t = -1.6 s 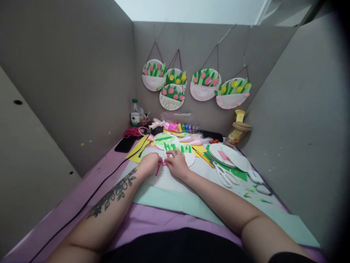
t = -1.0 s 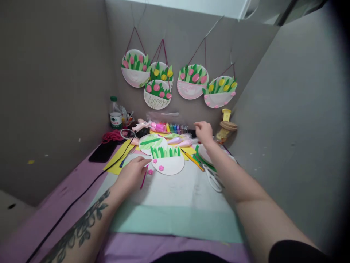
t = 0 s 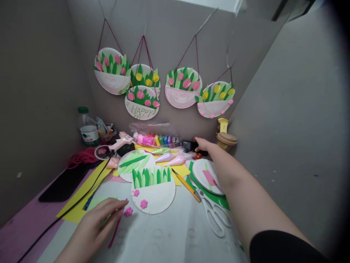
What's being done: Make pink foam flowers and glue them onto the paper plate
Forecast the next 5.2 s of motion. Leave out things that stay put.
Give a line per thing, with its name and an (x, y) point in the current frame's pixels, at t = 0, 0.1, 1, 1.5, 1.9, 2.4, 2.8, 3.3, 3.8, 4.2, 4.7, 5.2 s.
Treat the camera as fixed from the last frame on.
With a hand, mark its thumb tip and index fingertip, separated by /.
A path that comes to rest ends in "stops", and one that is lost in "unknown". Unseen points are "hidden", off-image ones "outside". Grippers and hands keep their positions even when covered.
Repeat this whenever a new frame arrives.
left hand: (120, 212)/(129, 204) (121, 213)/(128, 205) (125, 213)/(130, 212) (126, 213)/(131, 211) (125, 216)/(130, 212) (125, 215)/(130, 212) stops
right hand: (196, 151)/(193, 142) (196, 150)/(193, 142) (196, 150)/(193, 142) (196, 148)/(194, 141) (198, 149)/(194, 142) (198, 145)/(195, 143) (199, 145)/(195, 143) (195, 145)/(195, 142) (200, 146)/(195, 142) (202, 143)/(196, 141) (202, 142)/(198, 143) (199, 142)/(198, 144)

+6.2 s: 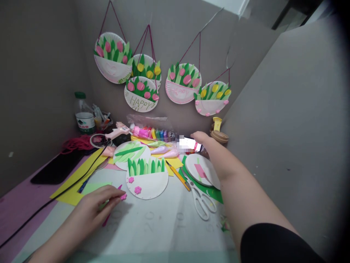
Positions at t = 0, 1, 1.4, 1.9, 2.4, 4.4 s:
right hand: (195, 139)/(192, 140) (194, 140)/(194, 142) (193, 140)/(193, 140) (194, 140)/(192, 140) (190, 142)/(185, 142) (193, 139)/(194, 137)

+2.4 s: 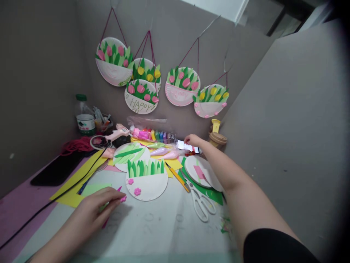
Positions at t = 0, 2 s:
right hand: (190, 143)/(185, 144) (192, 140)/(193, 139)

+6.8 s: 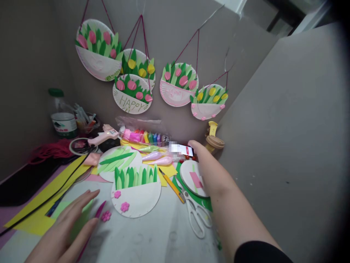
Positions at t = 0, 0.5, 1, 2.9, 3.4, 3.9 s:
left hand: (92, 219)/(96, 194) (93, 219)/(98, 193) (93, 218)/(96, 194) (98, 223)/(102, 196) stops

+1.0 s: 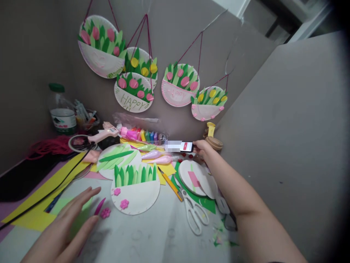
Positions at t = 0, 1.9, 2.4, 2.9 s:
left hand: (93, 215)/(96, 191) (99, 220)/(102, 193) stops

